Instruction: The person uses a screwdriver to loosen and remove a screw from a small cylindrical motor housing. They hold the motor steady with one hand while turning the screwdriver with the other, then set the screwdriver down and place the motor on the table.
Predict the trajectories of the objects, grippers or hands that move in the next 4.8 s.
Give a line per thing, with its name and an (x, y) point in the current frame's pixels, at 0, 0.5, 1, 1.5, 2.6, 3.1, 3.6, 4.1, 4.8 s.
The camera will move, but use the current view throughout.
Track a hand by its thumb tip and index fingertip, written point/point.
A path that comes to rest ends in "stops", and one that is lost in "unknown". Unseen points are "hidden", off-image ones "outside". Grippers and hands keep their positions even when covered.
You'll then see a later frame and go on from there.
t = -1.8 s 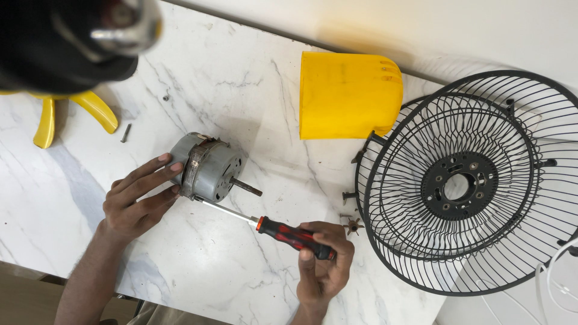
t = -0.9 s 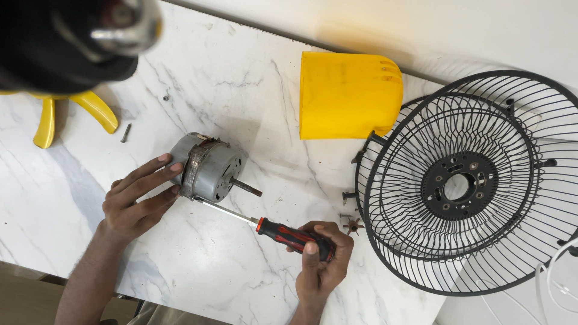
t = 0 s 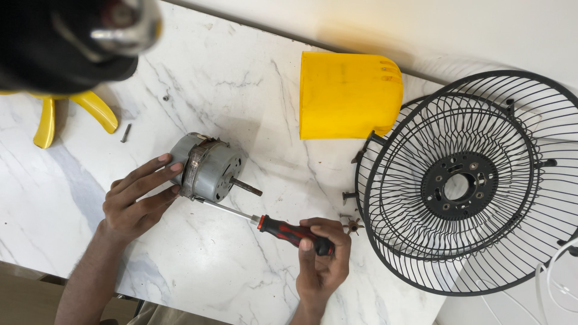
right hand: (305, 235)/(315, 227) (296, 254)/(307, 260) (295, 248)/(308, 236) (295, 234)/(306, 223) (296, 247)/(304, 236) (292, 240)/(302, 231) (286, 245)/(300, 239) (294, 247)/(303, 241) (289, 239)/(299, 230)

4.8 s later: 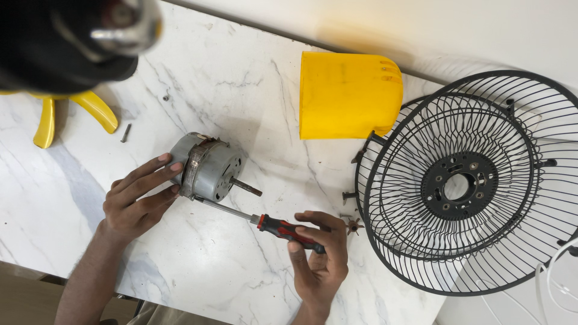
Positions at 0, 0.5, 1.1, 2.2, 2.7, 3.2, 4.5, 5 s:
right hand: (289, 239)/(299, 229) (289, 245)/(302, 232) (306, 223)/(307, 216) (301, 230)/(311, 218) (297, 237)/(300, 222) (290, 239)/(299, 233) (295, 238)/(309, 229) (293, 237)/(305, 221)

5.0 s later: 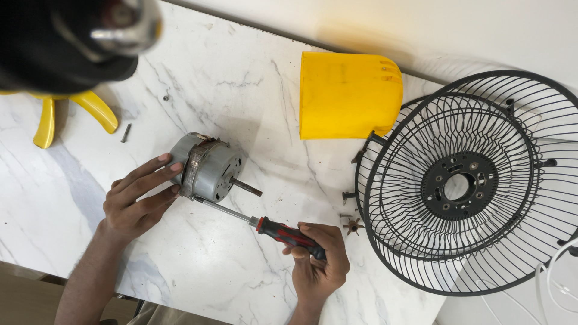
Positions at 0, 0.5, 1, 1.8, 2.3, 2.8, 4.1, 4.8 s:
right hand: (292, 237)/(305, 221) (298, 245)/(310, 227) (288, 251)/(306, 243) (286, 251)/(311, 234) (289, 261)/(310, 246) (290, 258)/(310, 245) (288, 242)/(311, 230) (291, 246)/(316, 226)

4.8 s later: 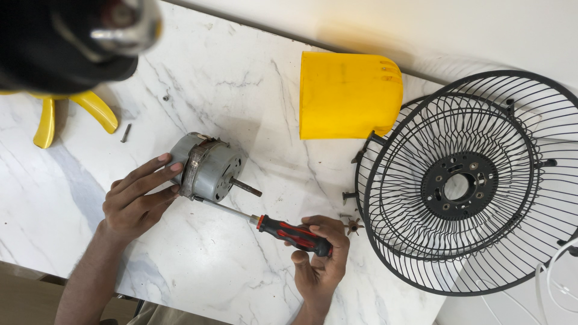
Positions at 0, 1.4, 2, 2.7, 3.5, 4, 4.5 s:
right hand: (291, 247)/(316, 226) (289, 249)/(310, 234) (292, 240)/(312, 228) (289, 246)/(309, 234) (294, 238)/(313, 225) stops

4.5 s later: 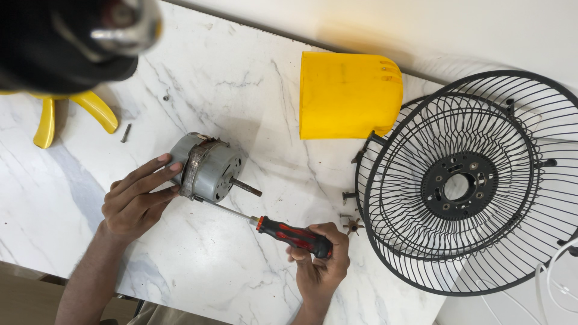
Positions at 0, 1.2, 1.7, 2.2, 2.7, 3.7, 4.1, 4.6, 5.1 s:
right hand: (294, 236)/(315, 222) (296, 242)/(312, 226) (301, 235)/(318, 222) (295, 238)/(317, 226) (294, 239)/(314, 226) (293, 243)/(305, 235) (291, 246)/(317, 233) (292, 247)/(315, 232) (298, 247)/(316, 224)

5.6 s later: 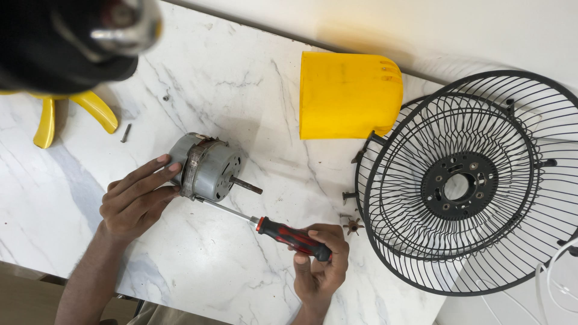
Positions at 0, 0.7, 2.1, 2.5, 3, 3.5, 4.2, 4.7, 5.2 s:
right hand: (298, 255)/(315, 233) (294, 239)/(312, 225) (291, 244)/(305, 231) (291, 249)/(310, 234) (293, 244)/(311, 229) (297, 247)/(315, 225) (298, 248)/(316, 234) (295, 242)/(309, 227) (293, 245)/(306, 233)

